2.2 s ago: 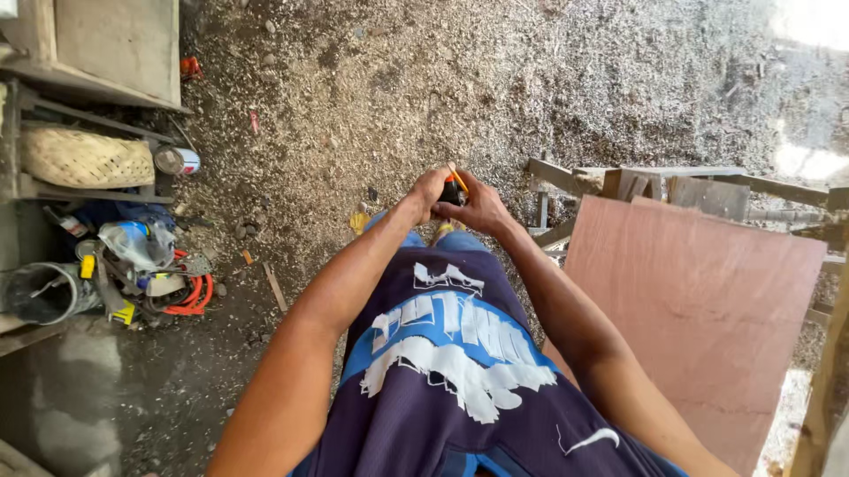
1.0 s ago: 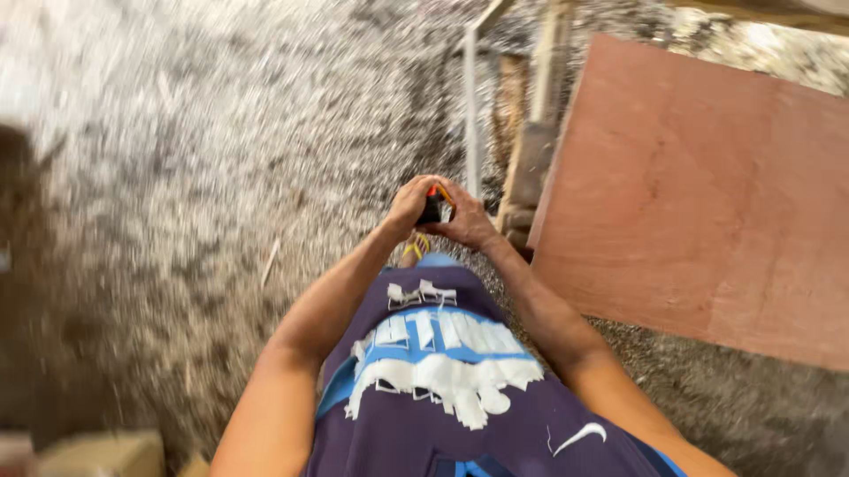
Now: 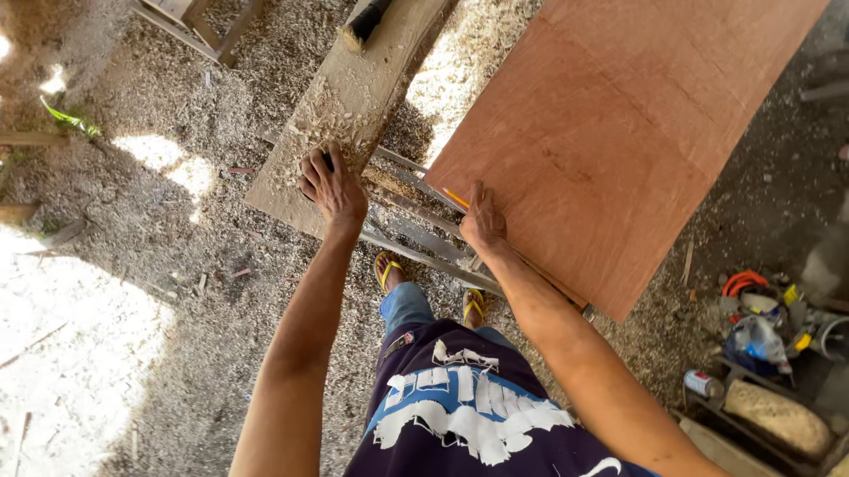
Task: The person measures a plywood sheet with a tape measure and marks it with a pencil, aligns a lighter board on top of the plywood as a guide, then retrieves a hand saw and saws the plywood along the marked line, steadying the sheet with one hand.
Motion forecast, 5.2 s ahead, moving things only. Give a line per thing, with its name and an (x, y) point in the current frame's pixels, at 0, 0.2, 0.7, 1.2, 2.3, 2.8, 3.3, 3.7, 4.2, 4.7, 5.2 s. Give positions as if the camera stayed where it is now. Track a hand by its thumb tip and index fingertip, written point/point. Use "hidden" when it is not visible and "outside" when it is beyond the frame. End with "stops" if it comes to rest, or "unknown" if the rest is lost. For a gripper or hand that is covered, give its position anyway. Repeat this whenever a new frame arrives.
black and teal tape measure: (322, 164) (313, 219) (313, 219) (313, 219) (313, 219) (313, 219) hidden hidden hidden hidden hidden
yellow pencil: (456, 199) (475, 223) (574, 331) outside outside outside (694, 462) outside (518, 463) outside (518, 447)
large reddish plywood sheet: (630, 113) (630, 113) (647, 228) (783, 361) (615, 373) (539, 386) (570, 376) (584, 462) outside outside outside
L-shaped plywood board with one pale face: hidden hidden hidden hidden (539, 427) (496, 476) outside outside outside outside outside
left hand: (356, 168)/(333, 140) (415, 210)/(399, 174) (517, 253)/(520, 254) (667, 394)/(666, 350) (505, 421)/(478, 384) (449, 452)/(450, 447) outside outside outside outside outside
right hand: (473, 216)/(481, 182) (487, 238)/(498, 203) (557, 329)/(586, 312) outside outside outside (670, 461)/(666, 459) outside (533, 471)/(539, 451) outside (533, 457)/(534, 436)

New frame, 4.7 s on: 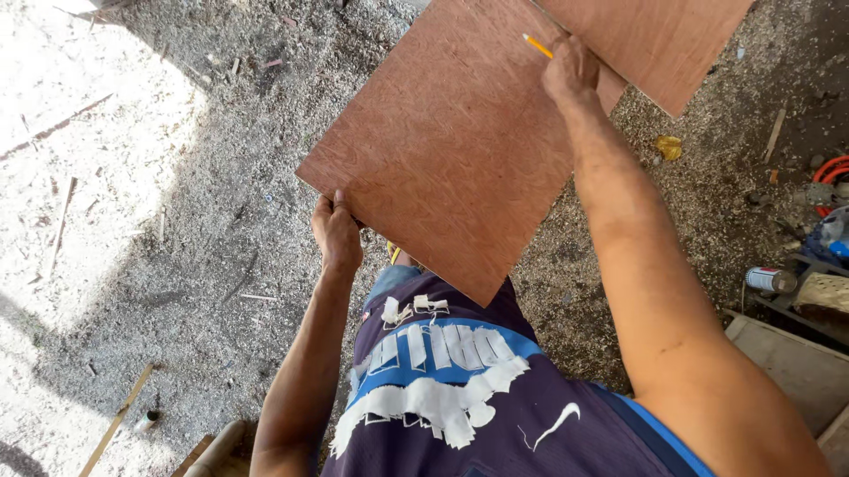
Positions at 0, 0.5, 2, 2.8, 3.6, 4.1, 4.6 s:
yellow pencil: (539, 46) (565, 12) (462, 130) (598, 110) outside outside outside
large reddish plywood sheet: (663, 33) outside outside stops
L-shaped plywood board with one pale face: (458, 139) (471, 96) (265, 277) (369, 232) (686, 22) outside outside
left hand: (337, 190)/(348, 187) (344, 156)/(354, 153) (94, 452)/(133, 455) (171, 363)/(206, 365) (458, 77)/(473, 89) outside outside
right hand: (558, 61)/(559, 44) (583, 20)/outside (435, 145)/(454, 147) (554, 124)/(570, 126) outside outside outside

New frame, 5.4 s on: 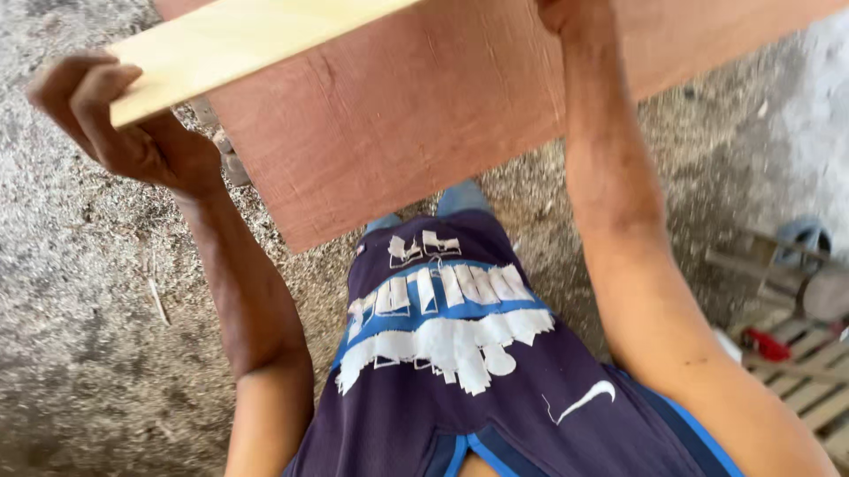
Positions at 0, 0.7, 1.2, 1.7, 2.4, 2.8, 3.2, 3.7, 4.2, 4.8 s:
yellow pencil: (548, 61) (487, 11) outside outside outside outside (536, 53) (586, 91) (575, 95) (588, 84)
L-shaped plywood board with one pale face: (272, 33) (445, 11) outside outside outside (422, 45) (443, 59) (452, 65) (448, 75) (463, 68)
left hand: (148, 95)/(137, 70) (240, 139)/(217, 117) (204, 103)/(190, 94) (246, 151)/(224, 145) (170, 49)/(144, 47) (198, 106)/(220, 124) (232, 124)/(244, 150) (272, 142)/(246, 162) (273, 149)/(244, 165) (306, 120)/(275, 134)

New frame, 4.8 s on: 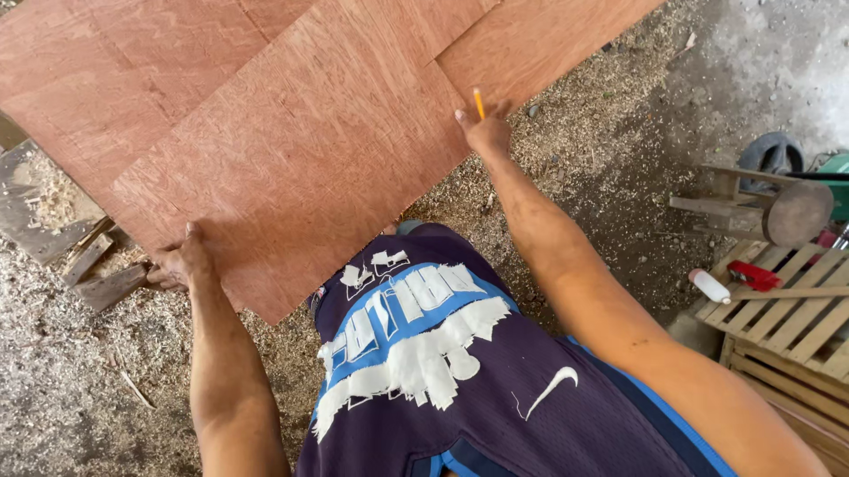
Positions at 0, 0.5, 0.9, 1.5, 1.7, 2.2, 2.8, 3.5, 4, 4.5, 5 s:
yellow pencil: (479, 105) (438, 102) (449, 129) (510, 193) (515, 193) (503, 165) outside outside outside outside outside
L-shaped plywood board with one pale face: (338, 126) (310, 110) (313, 130) (377, 174) (381, 180) (370, 154) (314, 127) (290, 11) (317, 4) (306, 31) (302, 42)
left hand: (191, 223)/(165, 246) (155, 224)/(111, 238) (176, 256)/(132, 274) (260, 307)/(222, 320) (267, 315)/(228, 327) (251, 276)/(217, 290) (108, 311)/(86, 289) (118, 145)/(22, 148) (178, 186)/(126, 210) (158, 192)/(136, 202) (159, 192)/(132, 203)
right hand: (457, 113)/(498, 102) (426, 116)/(441, 115) (438, 146)/(448, 144) (496, 205)/(501, 203) (501, 205)/(507, 202) (492, 179)/(501, 176) outside outside outside (379, 7)/(386, 20) (385, 12)/(391, 24)

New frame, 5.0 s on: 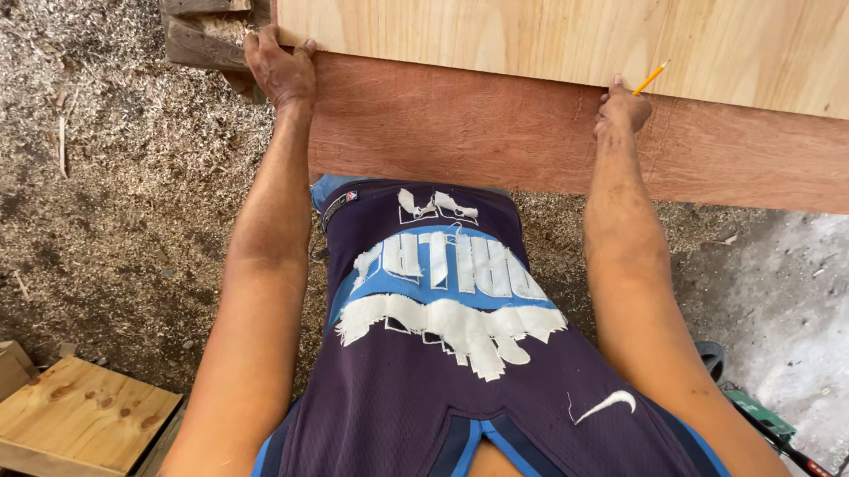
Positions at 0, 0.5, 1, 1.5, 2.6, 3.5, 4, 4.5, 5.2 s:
yellow pencil: (650, 78) (653, 83) (651, 90) (646, 86) (645, 96) (621, 117) (620, 126) (618, 123) (616, 119)
L-shaped plywood board with one pale face: (550, 36) (554, 39) (555, 47) (547, 56) (528, 62) (447, 18) (465, 8) (461, 2) (453, 1)
left hand: (313, 33)/(281, 21) (316, 35)/(283, 26) (317, 47)/(279, 37) (307, 44)/(279, 39) (309, 56)/(280, 45) (490, 118)/(486, 85) (474, 123)/(472, 88) stops
right hand: (618, 71)/(612, 83) (618, 69)/(613, 83) (620, 68)/(623, 87) (615, 71)/(613, 85) (620, 78)/(619, 83) (614, 93)/(611, 109) (604, 105)/(602, 112) stops

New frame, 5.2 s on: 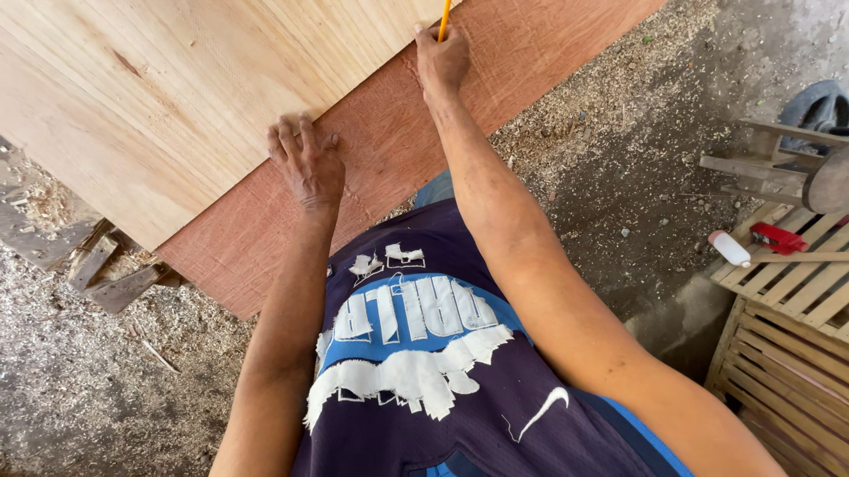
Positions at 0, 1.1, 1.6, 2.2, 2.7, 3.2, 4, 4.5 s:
yellow pencil: (444, 19) outside outside outside outside (303, 116) (311, 116) (302, 120)
L-shaped plywood board with one pale face: (212, 73) (345, 36) (344, 36) (336, 41) (311, 59) (324, 56) (332, 56) (341, 63)
left hand: (334, 136)/(302, 114) (339, 124)/(296, 91) (327, 133)/(282, 109) (175, 190)/(141, 239) (185, 189)/(139, 237) (188, 186)/(142, 235) (191, 185)/(143, 234) (198, 194)/(140, 165)
right hand: (414, 18)/(424, 27) outside outside outside outside (289, 126)/(266, 82) (294, 127)/(281, 81) (289, 133)/(291, 86)

